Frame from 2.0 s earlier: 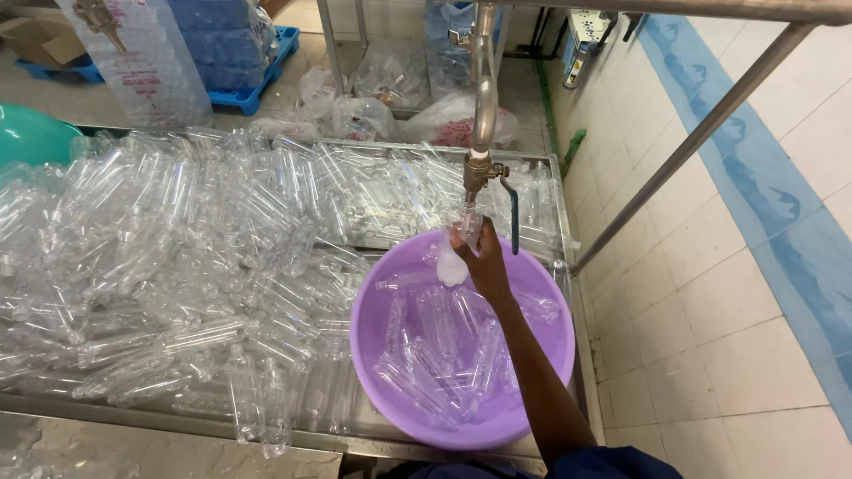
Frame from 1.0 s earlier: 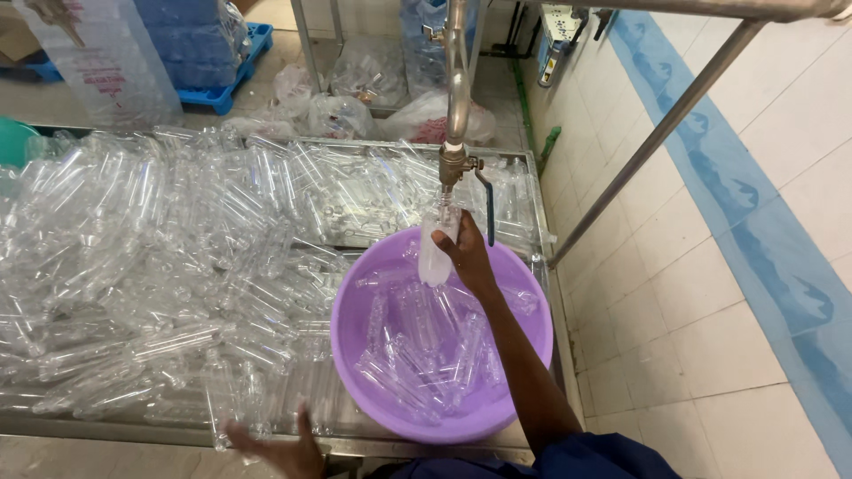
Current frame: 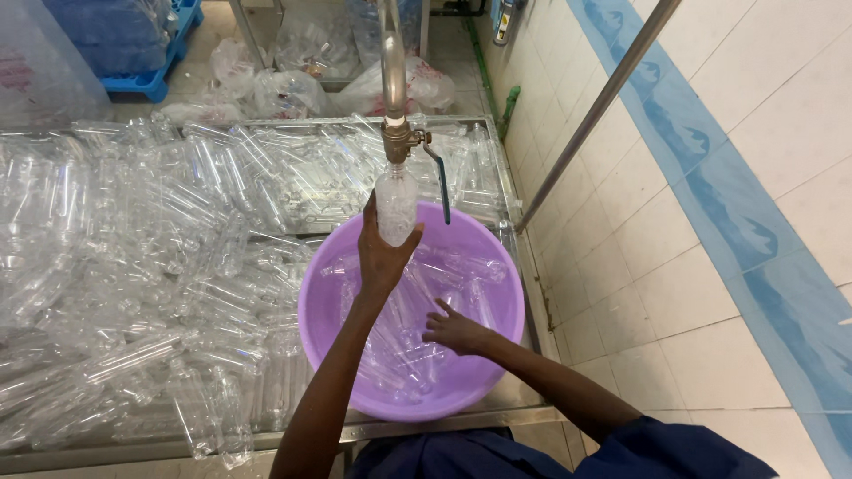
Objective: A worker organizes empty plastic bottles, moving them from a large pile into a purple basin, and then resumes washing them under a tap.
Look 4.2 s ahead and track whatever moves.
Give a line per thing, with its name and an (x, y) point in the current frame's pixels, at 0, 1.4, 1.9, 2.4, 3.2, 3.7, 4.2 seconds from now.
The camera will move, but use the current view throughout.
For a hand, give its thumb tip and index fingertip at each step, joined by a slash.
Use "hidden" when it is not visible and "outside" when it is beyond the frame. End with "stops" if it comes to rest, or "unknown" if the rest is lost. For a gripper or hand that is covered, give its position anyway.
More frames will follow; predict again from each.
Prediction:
clear plastic bottle: (477, 266) (477, 266) (477, 266) (477, 266) (469, 265) (471, 221) (436, 220)
right hand: (444, 347)/(418, 346) (384, 238)/(400, 205) (383, 240)/(403, 203) (384, 240)/(400, 203) (452, 277)/(461, 245) (455, 241)/(476, 206) (422, 241)/(436, 205)

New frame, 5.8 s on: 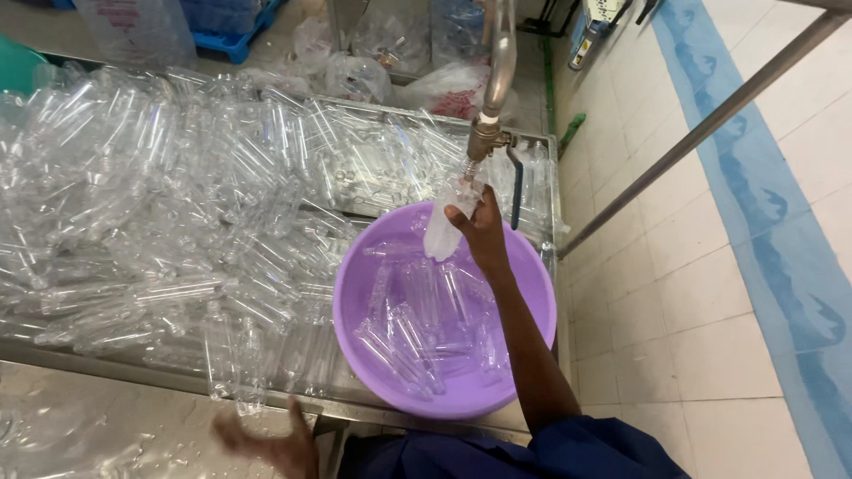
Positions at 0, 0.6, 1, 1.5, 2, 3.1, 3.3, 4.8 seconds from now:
clear plastic bottle: (451, 220) (462, 201) (458, 198) (451, 212) (298, 303) outside hidden hidden
clear plastic bottle: hidden hidden (500, 247) (507, 207) (442, 217) (450, 214) (447, 213) (449, 204)
left hand: (300, 402)/(233, 413) (480, 243)/(443, 200) (474, 241)/(438, 198) (463, 253)/(431, 210) (343, 322)/(290, 313) unknown
right hand: (449, 216)/(465, 190) (478, 257)/(499, 245) (495, 273)/(515, 234) (482, 227)/(501, 181) (441, 213)/(474, 179) (449, 213)/(480, 182) (445, 213)/(476, 179) (486, 268)/(515, 231)

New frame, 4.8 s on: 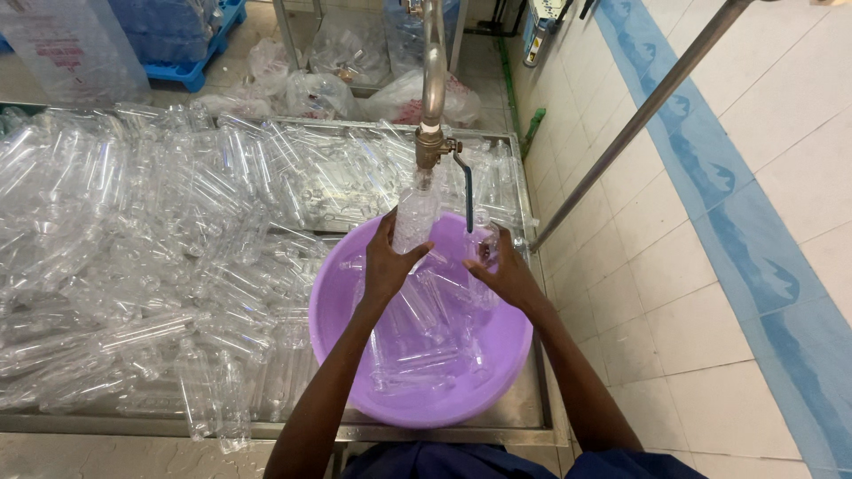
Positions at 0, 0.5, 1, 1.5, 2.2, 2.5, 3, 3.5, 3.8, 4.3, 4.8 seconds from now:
clear plastic bottle: (415, 217) (302, 340) outside outside hidden hidden hidden hidden hidden hidden hidden
clear plastic bottle: (482, 259) (412, 227) (411, 227) (424, 229) (427, 234) (422, 233) (423, 224) (419, 228) (369, 284) outside outside
clear plastic bottle: hidden hidden hidden hidden hidden hidden hidden (482, 270) (444, 235) (414, 227) (424, 229)
left hand: (433, 255)/(400, 216) (334, 358)/(283, 346) outside outside outside (394, 321)/(339, 275) (447, 262)/(406, 214) (439, 265)/(404, 220) (395, 318)/(354, 284) outside outside
right hand: (459, 275)/(484, 235) (401, 234)/(425, 202) (414, 222)/(437, 189) (419, 226)/(462, 193) (413, 241)/(457, 202) (406, 246)/(432, 203) (417, 323)/(402, 320) (460, 278)/(477, 247) (424, 249)/(442, 222) (422, 210)/(431, 197) (427, 210)/(433, 203)

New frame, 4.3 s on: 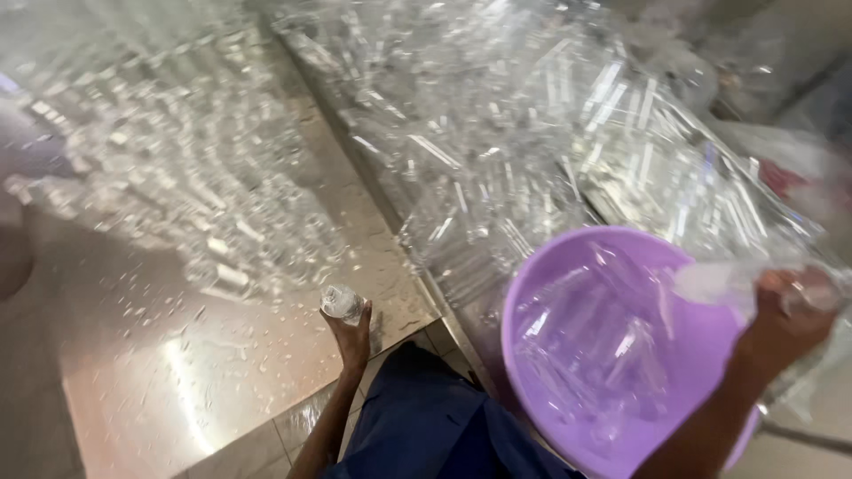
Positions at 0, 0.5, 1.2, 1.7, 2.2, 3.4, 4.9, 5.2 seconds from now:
clear plastic bottle: (342, 305) (277, 267) hidden hidden hidden hidden hidden hidden
clear plastic bottle: (739, 283) (748, 295) (749, 298) (761, 301) (763, 286) (491, 268) hidden hidden
clear plastic bottle: hidden hidden hidden hidden hidden (747, 297) (778, 300) (761, 285)
left hand: (373, 306)/(327, 299) (296, 267)/(232, 284) (291, 217)/(214, 253) (673, 350)/(671, 262) (741, 341)/(745, 268) (510, 303)/(469, 258) (718, 352)/(717, 252) (746, 334)/(744, 266)
right hand: (769, 280)/(801, 280) (779, 285)/(794, 287) (759, 294)/(803, 291) (753, 293)/(793, 281) (596, 389)/(600, 378) (773, 274)/(825, 272) (784, 273)/(851, 282) (749, 336)/(749, 338)

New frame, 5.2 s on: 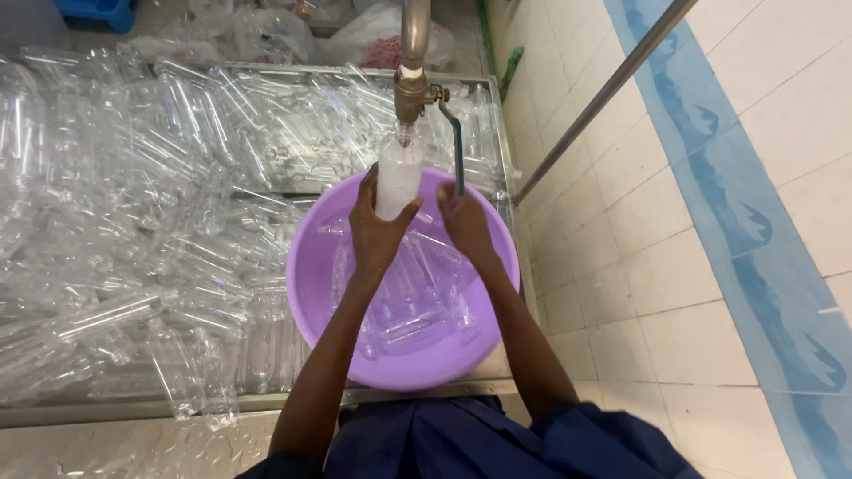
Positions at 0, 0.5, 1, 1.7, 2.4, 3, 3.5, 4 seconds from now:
clear plastic bottle: (398, 176) (396, 176) (337, 264) outside hidden hidden hidden hidden
clear plastic bottle: hidden (460, 254) (407, 188) (403, 192) (399, 209) (325, 290) outside outside
clear plastic bottle: hidden hidden hidden hidden (496, 267) (415, 205) (406, 190) hidden
left hand: (426, 212)/(380, 173) (422, 214)/(379, 176) (366, 295)/(322, 268) outside (418, 247)/(385, 209) (355, 322)/(310, 296) outside outside
right hand: (434, 204)/(441, 199) (454, 291)/(467, 243) (395, 190)/(429, 137) (403, 178)/(425, 143) (478, 281)/(511, 245) (398, 217)/(431, 163) (398, 172)/(440, 138) unknown

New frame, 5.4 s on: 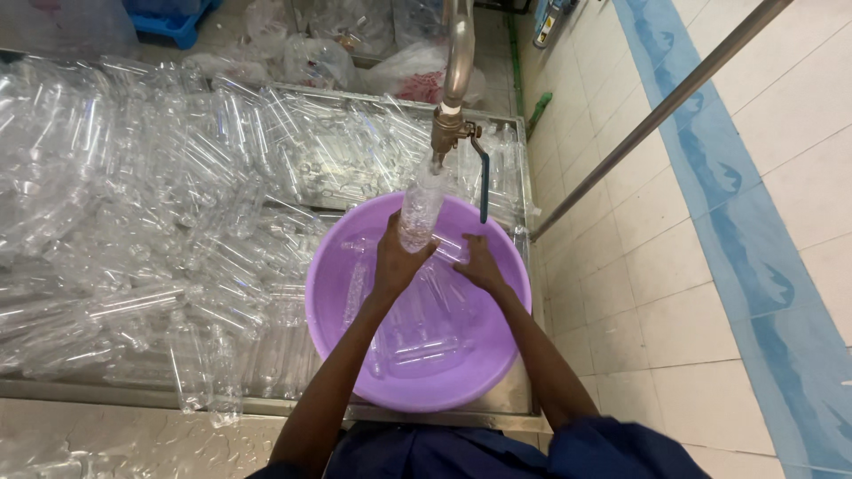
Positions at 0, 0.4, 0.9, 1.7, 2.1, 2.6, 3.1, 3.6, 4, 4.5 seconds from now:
clear plastic bottle: (421, 210) (383, 252) (216, 466) hidden hidden hidden hidden hidden hidden hidden
clear plastic bottle: (449, 249) (468, 257) (407, 207) (414, 206) (420, 208) (431, 193) (434, 195) (418, 221) (317, 294) (298, 290)
clear plastic bottle: (426, 353) (426, 353) (426, 353) (426, 353) (426, 353) (426, 353) (482, 282) (468, 239) (433, 205) (436, 223)
left hand: (441, 249)/(408, 212) (409, 286)/(373, 257) (263, 456)/(208, 474) outside (388, 297)/(327, 256) (453, 233)/(420, 197) (455, 238)/(422, 202) (440, 257)/(410, 223) (346, 324)/(306, 306) (333, 319)/(290, 302)
right hand: (444, 274)/(456, 237) (456, 249)/(462, 232) (418, 169)/(424, 152) (441, 157)/(446, 146) (432, 162)/(431, 148) (451, 353)/(435, 317) (514, 314)/(511, 256) (454, 234)/(467, 207) (425, 184)/(439, 159) (419, 202)/(435, 179)

